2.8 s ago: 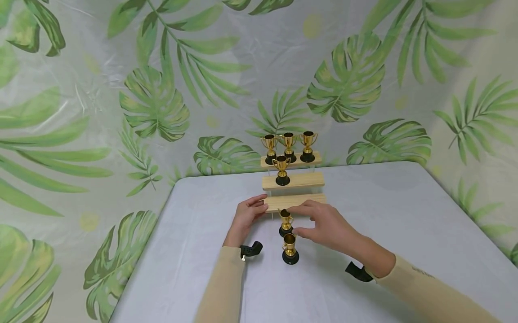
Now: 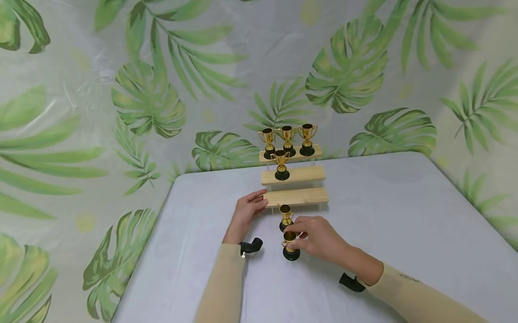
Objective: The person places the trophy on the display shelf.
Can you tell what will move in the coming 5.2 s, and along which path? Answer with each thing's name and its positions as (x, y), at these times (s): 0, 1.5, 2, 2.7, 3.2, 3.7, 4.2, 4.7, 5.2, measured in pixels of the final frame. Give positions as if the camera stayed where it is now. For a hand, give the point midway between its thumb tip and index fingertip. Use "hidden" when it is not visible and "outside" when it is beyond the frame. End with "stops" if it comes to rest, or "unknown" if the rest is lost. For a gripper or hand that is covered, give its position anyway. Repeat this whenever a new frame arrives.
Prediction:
small gold trophy with black base: (291, 246) (299, 243) (308, 236) (313, 220) (315, 213) (316, 206) (313, 196) (312, 188) (310, 178)
right hand: (288, 238) (298, 237) (307, 230) (313, 215) (315, 206) (316, 197) (312, 188) (312, 179) (309, 169)

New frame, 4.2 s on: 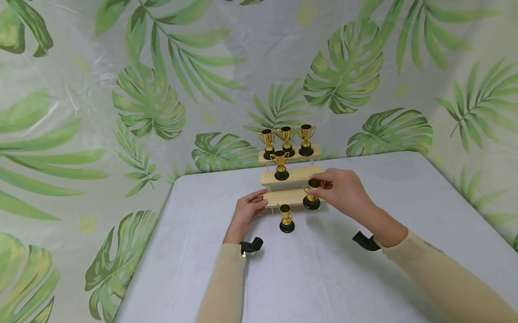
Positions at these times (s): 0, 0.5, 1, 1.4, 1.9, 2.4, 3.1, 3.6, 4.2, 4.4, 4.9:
small gold trophy with black base: (312, 195) (312, 187) (310, 178) (307, 174) (306, 169) (304, 167) (302, 165) stops
right hand: (312, 188) (311, 178) (308, 169) (306, 164) (306, 159) (303, 156) (300, 154) (299, 153) (299, 154) (299, 154) (301, 151)

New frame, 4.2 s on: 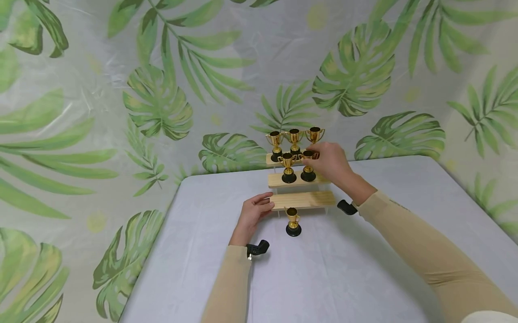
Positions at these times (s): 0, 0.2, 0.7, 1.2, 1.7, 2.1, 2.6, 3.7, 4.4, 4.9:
right hand: (306, 157) (307, 157) (309, 153) (307, 160) (304, 169) (303, 178) (297, 193) (290, 212) stops

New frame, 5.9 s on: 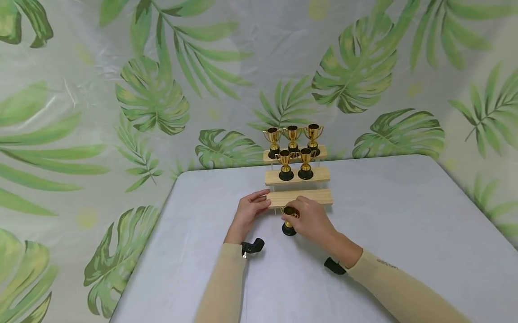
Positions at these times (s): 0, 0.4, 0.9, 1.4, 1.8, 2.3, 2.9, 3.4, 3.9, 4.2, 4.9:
small gold trophy with black base: (289, 221) (291, 220) (296, 219) (299, 215) (299, 213) (299, 207) (297, 203) (299, 199) (299, 194) stops
right hand: (287, 213) (290, 212) (293, 212) (296, 206) (296, 203) (295, 198) (294, 195) (296, 189) (297, 184) (297, 183) (296, 180)

